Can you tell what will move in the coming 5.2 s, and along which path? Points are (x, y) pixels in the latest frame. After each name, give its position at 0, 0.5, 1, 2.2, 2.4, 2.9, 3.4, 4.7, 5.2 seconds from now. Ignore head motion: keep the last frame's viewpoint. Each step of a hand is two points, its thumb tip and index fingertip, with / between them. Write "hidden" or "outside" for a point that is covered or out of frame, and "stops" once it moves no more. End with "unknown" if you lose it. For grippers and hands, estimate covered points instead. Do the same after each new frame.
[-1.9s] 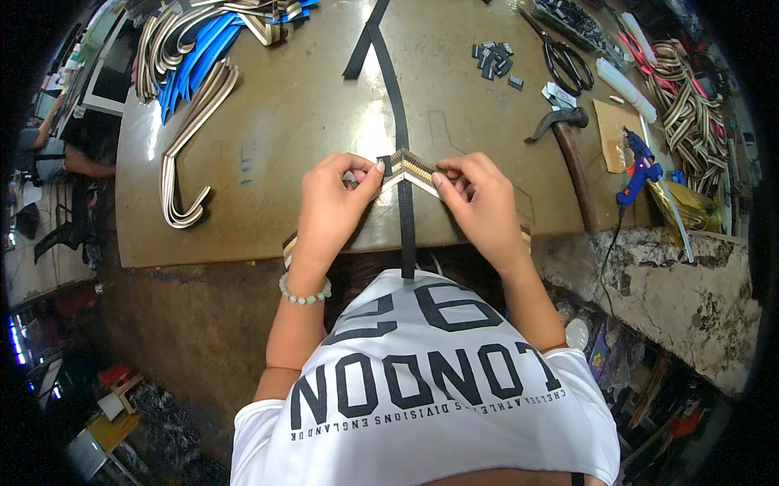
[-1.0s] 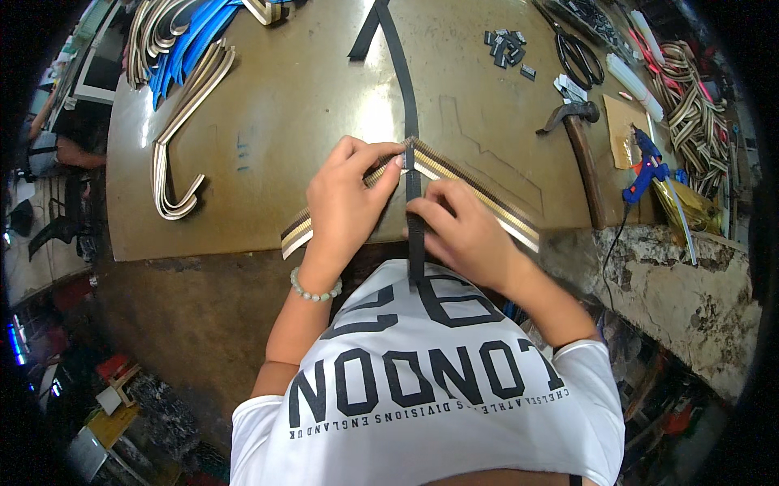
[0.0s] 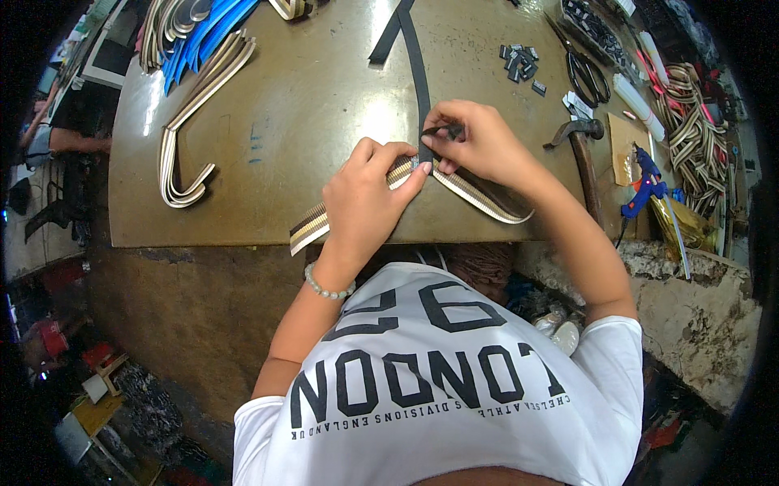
brown and gold striped V-shaped strap: (431, 168) (424, 159) (436, 166) (442, 179) (438, 192) (442, 189) (416, 163) (433, 168) (436, 154)
black webbing strip: (425, 128) (425, 120) (426, 124) (431, 131) (467, 116) (448, 129) (425, 165) (433, 156) (440, 175)
claw hammer with wooden handle: (584, 158) (584, 158) (584, 158) (595, 173) stops
blue hot glue gun: (649, 182) (649, 182) (649, 182) (649, 182) (649, 182) (649, 182) (649, 182) (651, 175) (513, 135)
left hand: (420, 167)/(411, 150) (415, 167)/(415, 145) (406, 167)/(408, 143) (415, 187)/(403, 169) (419, 171)/(418, 180) (420, 174)/(407, 166) (422, 166)/(412, 155) (410, 185)/(409, 165) (412, 174)/(412, 158)
right hand: (426, 142)/(430, 137) (450, 198)/(430, 162) (553, 158)/(561, 133) (594, 182)/(607, 172) (501, 181)/(486, 173) (435, 164)/(428, 159) (435, 163)/(426, 142) (641, 170)/(647, 182) (497, 148)/(517, 120)

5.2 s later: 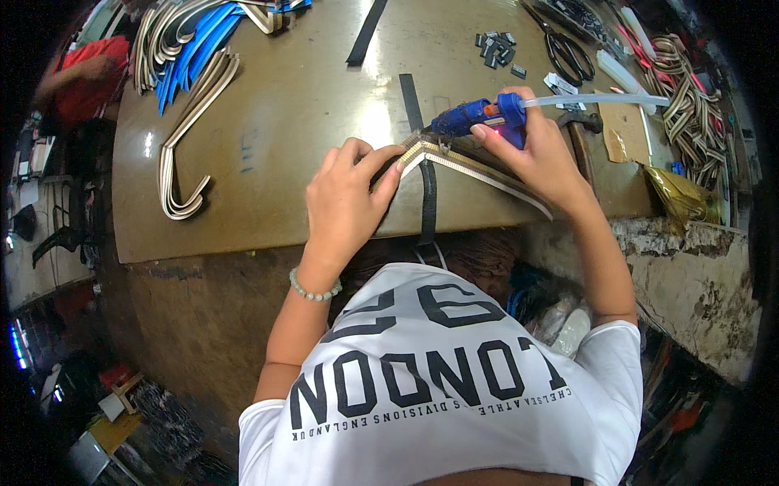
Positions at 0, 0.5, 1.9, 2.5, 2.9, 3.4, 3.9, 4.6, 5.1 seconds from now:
blue hot glue gun: (487, 117) (492, 161) (642, 152) stops
small white and black label: hidden hidden (440, 157) (440, 168) (431, 182) (443, 176) (424, 143) stops
left hand: (397, 169)/(397, 153) (398, 167)/(393, 152) (416, 166)/(416, 155) (427, 178)/(431, 168) (412, 170)/(429, 181) (435, 183)/(430, 182) (418, 142)/(397, 149) (408, 148)/(395, 138) (408, 158)/(401, 145)
right hand: (478, 134)/(496, 104) (484, 181)/(502, 147) (460, 165)/(463, 161) (456, 178)/(447, 151) (461, 194)/(455, 182) (456, 185)/(447, 175) (428, 149)/(445, 156) stops

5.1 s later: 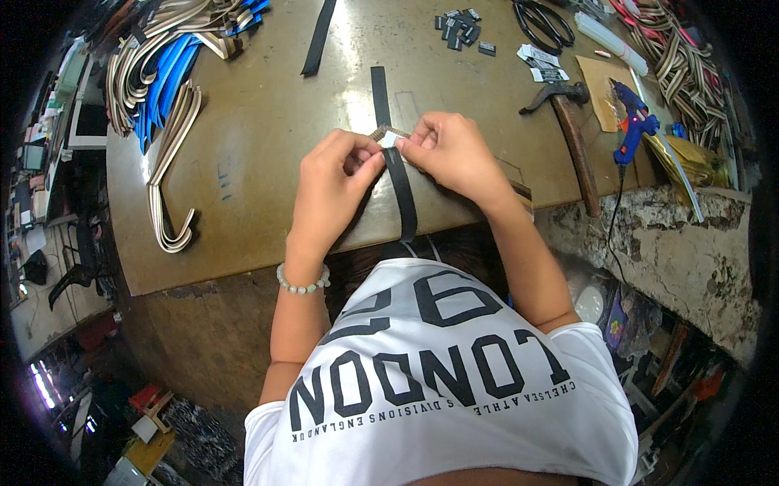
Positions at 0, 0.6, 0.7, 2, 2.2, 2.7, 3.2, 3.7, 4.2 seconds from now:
brown and gold striped V-shaped strap: (387, 134) (389, 149) (389, 149) (370, 165) (375, 165) (372, 164) (293, 25) (201, 21) hidden
black webbing strip: (393, 162) (401, 126) (401, 126) (365, 98) (369, 93) (370, 89) outside hidden hidden
claw hammer with wooden handle: (570, 128) (570, 128) (570, 128) (411, 160) (546, 102) (583, 133) stops
small white and black label: (389, 140) hidden hidden (384, 167) (385, 163) (386, 164) (309, 32) hidden hidden
black webbing strip: (319, 35) (319, 35) (319, 35) (319, 35) (319, 35) (319, 35) (319, 35) (319, 35) outside
left hand: (379, 161)/(371, 148) (390, 152)/(371, 141) (389, 152)/(373, 138) (356, 153)/(335, 148) (387, 163)/(354, 154) (345, 181)/(325, 160) (248, 43)/(250, 38) (259, 35)/(244, 36) (295, 68)/(290, 70)
right hand: (396, 147)/(418, 149) (390, 102)/(382, 95) (390, 102)/(383, 96) (424, 170)/(440, 186) (543, 122)/(537, 137) (579, 135)/(596, 143) (575, 135)/(593, 144) stops

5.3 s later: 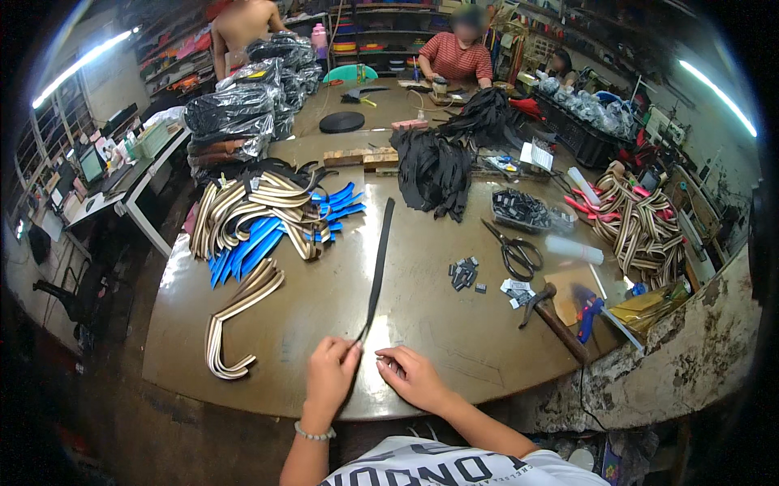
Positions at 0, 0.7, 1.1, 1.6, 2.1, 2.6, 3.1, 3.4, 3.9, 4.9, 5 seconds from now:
blue hot glue gun: (592, 309) (592, 309) (592, 309) (592, 309) (592, 309) (592, 309) (592, 309) (592, 309) (592, 309) (599, 294) (610, 294)
black webbing strip: (380, 267) (384, 278) (384, 283) (384, 289) (388, 289) (390, 298) (388, 295) (395, 308) (388, 315) (389, 332) (389, 332)
black webbing strip: (380, 267) (383, 280) (382, 284) (384, 291) (388, 291) (344, 280) (328, 280) (328, 280) (318, 279) (311, 281) (311, 281)
left hand: (358, 348)/(355, 345) (391, 364)/(395, 370) (393, 363)/(392, 361) (379, 359)/(381, 360) (387, 361)/(387, 365) (286, 319)/(282, 314) (394, 378)/(390, 381) (401, 395)/(394, 398) (412, 398)/(400, 405) (396, 399)/(393, 366) (397, 399)/(394, 366)
right hand: (381, 365)/(378, 355) (396, 353)/(386, 363) (399, 355)/(386, 360) (392, 363)/(384, 359) (396, 361)/(392, 360) (389, 365)/(393, 366) (388, 363)/(389, 366) (384, 319)/(383, 324) (376, 240)/(382, 236) (596, 308)/(608, 305) (598, 301)/(613, 300)

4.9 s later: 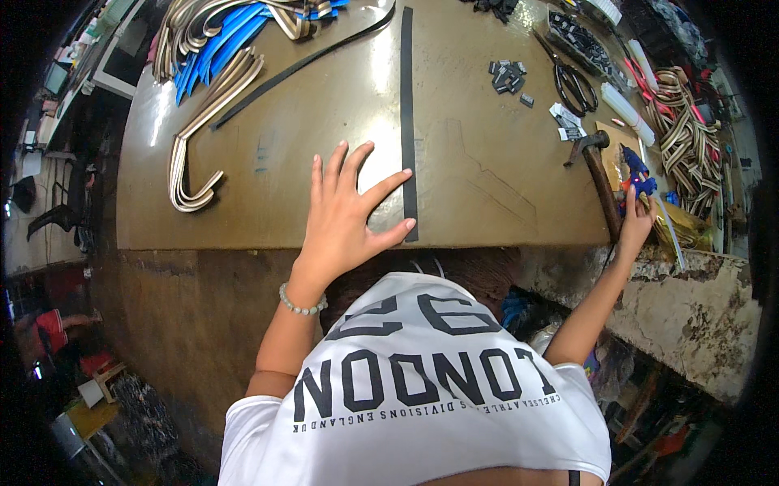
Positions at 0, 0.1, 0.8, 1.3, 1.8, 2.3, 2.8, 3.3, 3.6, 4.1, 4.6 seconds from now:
blue hot glue gun: (639, 177) (650, 185) (492, 139) (471, 122) (662, 157) (647, 182) stops
brown and gold striped V-shaped strap: hidden hidden hidden hidden (168, 141) (169, 130) (415, 96) (412, 137) stops
left hand: (405, 223)/(406, 176) (406, 222)/(406, 175) (407, 230)/(408, 182) (411, 233)/(408, 185) (251, 165)/(245, 147) (162, 140)/(161, 142) (367, 123)/(359, 110) (395, 138)/(383, 137) (393, 141)/(381, 140) (386, 165)/(406, 138) (386, 162)/(402, 141)
right hand: (635, 190)/(644, 195) (640, 184)/(651, 194) (496, 156)/(512, 128) (470, 134)/(483, 110) (649, 147)/(646, 154) (641, 193)/(642, 194) (446, 139)/(451, 84) (430, 144)/(438, 132) (427, 144)/(429, 132) (439, 160)/(432, 143) (635, 197)/(649, 208)

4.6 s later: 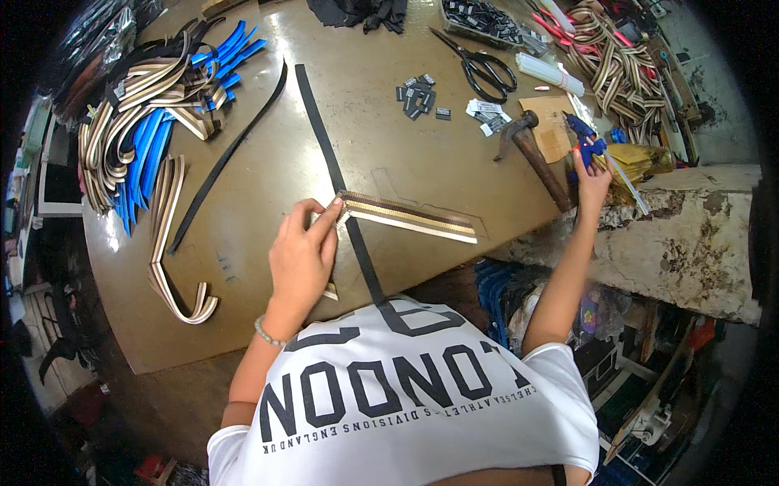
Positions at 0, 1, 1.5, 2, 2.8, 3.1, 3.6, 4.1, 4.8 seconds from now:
blue hot glue gun: (587, 141) (380, 166) (397, 202) (603, 141) (559, 143) stops
small black label: (443, 113) (443, 113) (443, 113) (443, 113) (424, 171) (375, 218) (357, 206) (357, 206) (359, 212)
left hand: (331, 229)/(338, 205) (330, 228)/(328, 209) (332, 226)/(332, 208) (326, 232)/(327, 210) (332, 246)/(337, 226) (335, 246)/(338, 227) (380, 307)/(380, 260) (379, 281)/(364, 240) (387, 297)/(373, 263)
right hand: (579, 152)/(596, 154) (378, 174)/(388, 142) (398, 210)/(410, 174) (593, 134)/(592, 143) (428, 183)/(428, 173) (381, 214)/(381, 208) (361, 201)/(362, 189) (364, 202)/(360, 186) (378, 218)/(370, 210)

